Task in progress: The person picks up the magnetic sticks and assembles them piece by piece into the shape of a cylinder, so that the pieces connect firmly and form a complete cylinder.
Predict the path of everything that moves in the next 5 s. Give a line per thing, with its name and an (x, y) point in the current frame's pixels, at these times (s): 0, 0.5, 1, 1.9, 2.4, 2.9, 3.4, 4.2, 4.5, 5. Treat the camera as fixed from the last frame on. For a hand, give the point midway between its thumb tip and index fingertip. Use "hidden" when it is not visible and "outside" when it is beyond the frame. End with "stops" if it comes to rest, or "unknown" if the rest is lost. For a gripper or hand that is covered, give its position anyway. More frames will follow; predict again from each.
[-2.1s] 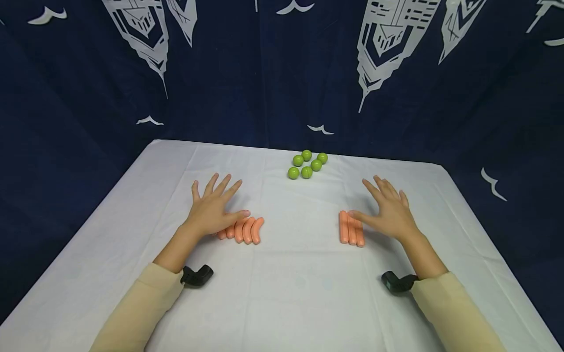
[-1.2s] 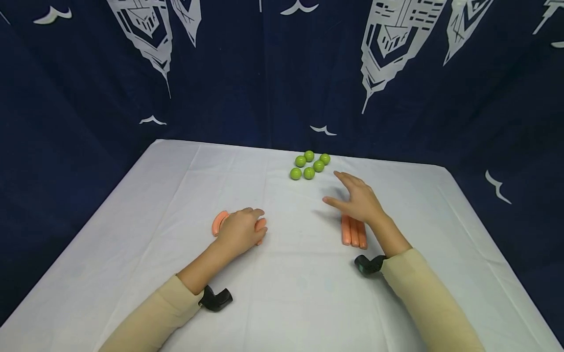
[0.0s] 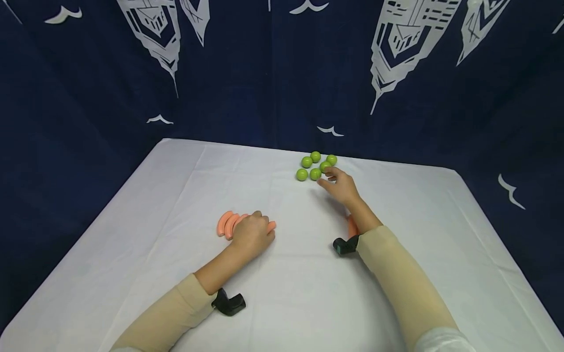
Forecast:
curved salmon magnetic stick: (266, 230) (267, 231) (267, 231) (269, 230) (277, 221) (280, 212) (287, 210) (294, 216) (295, 215) (298, 212)
green magnetic ball: (316, 174) (316, 174) (315, 174) (322, 178) (324, 180) (325, 189) (322, 200) (312, 212) (314, 214) (316, 215)
left hand: (273, 232) (273, 232) (272, 232) (275, 231) (286, 221) (292, 211) (299, 209) (305, 216) (306, 216) (311, 213)
right hand: (327, 174) (322, 172) (321, 173) (329, 180) (331, 182) (331, 190) (327, 201) (317, 214) (320, 215) (322, 215)

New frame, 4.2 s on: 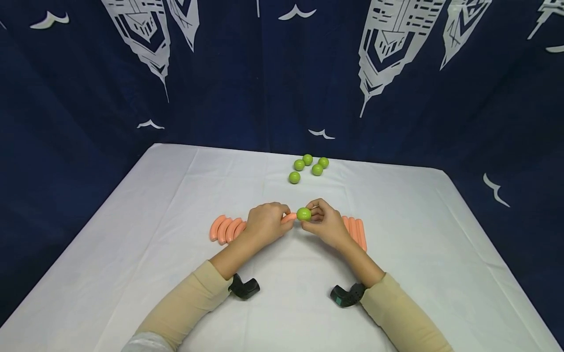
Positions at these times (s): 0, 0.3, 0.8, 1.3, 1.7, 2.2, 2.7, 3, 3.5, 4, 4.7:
curved salmon magnetic stick: (239, 231) (239, 231) (239, 231) (239, 231) (239, 231) (239, 231) (239, 231) (247, 240) (253, 239) (261, 240) (270, 244)
left hand: (297, 218) (298, 218) (303, 215) (302, 216) (302, 218) (291, 216) (262, 226) (260, 233) (260, 235) (265, 239) (274, 246)

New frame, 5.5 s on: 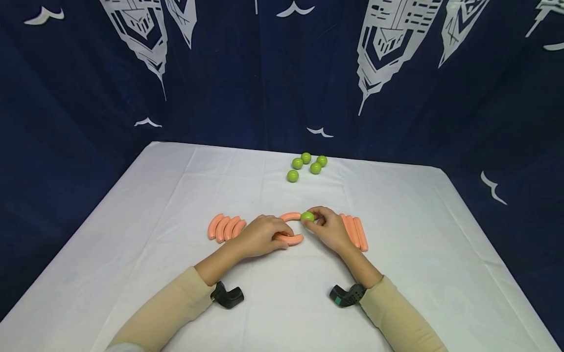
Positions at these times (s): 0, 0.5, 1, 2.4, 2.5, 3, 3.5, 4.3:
curved salmon magnetic stick: (288, 217) (288, 216) (288, 217) (289, 219) (288, 221) (287, 228) (285, 246) (294, 247)
curved salmon magnetic stick: (292, 240) (297, 237) (299, 236) (302, 239) (304, 240) (307, 244) (309, 241) (304, 224)
green magnetic ball: (308, 217) (308, 217) (308, 218) (306, 218) (305, 219) (301, 222) (294, 225) (286, 225)
left hand: (297, 243) (306, 239) (309, 237) (295, 219) (293, 218) (293, 218) (297, 221) (297, 222)

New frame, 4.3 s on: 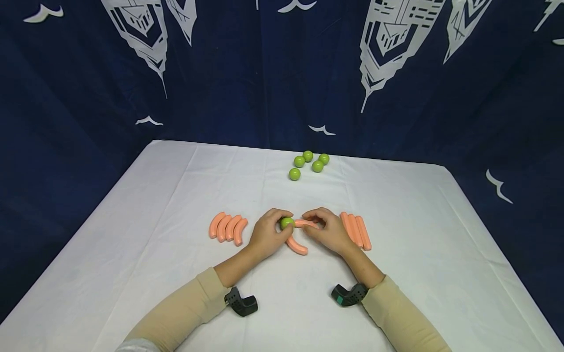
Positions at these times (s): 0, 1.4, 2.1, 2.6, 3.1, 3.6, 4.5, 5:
right hand: (309, 221) (315, 215) (315, 217) (321, 201) (325, 178) (326, 168) (325, 170) (329, 171)

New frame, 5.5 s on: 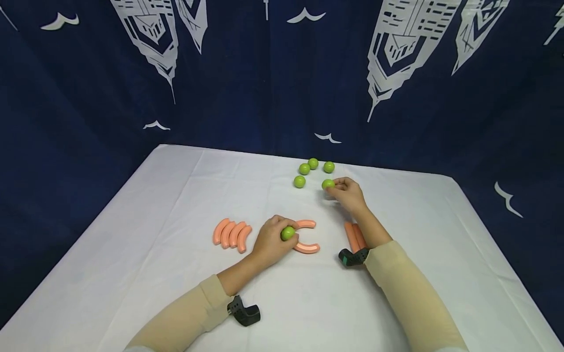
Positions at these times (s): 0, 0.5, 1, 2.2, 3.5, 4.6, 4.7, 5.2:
green magnetic ball: (328, 185) (328, 194) (324, 207) (320, 223) stops
right hand: (336, 186) (336, 193) (331, 209) (326, 224) (325, 220) (325, 220) (324, 220) (329, 213)

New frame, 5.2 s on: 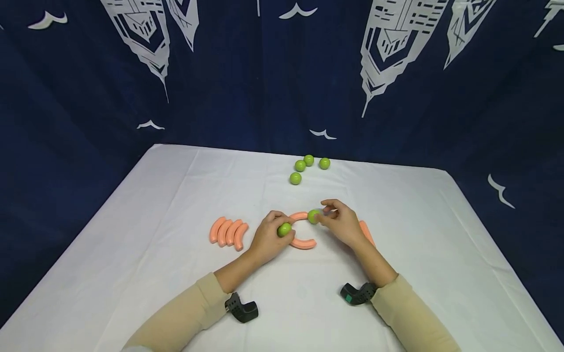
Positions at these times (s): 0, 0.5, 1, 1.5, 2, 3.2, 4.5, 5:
green magnetic ball: (324, 163) (324, 163) (324, 163) (324, 164) (323, 164) (322, 169) (330, 187) (328, 215)
right hand: (325, 209) (328, 189) (328, 172) (330, 160) (331, 157) (327, 167) (336, 185) (332, 214)

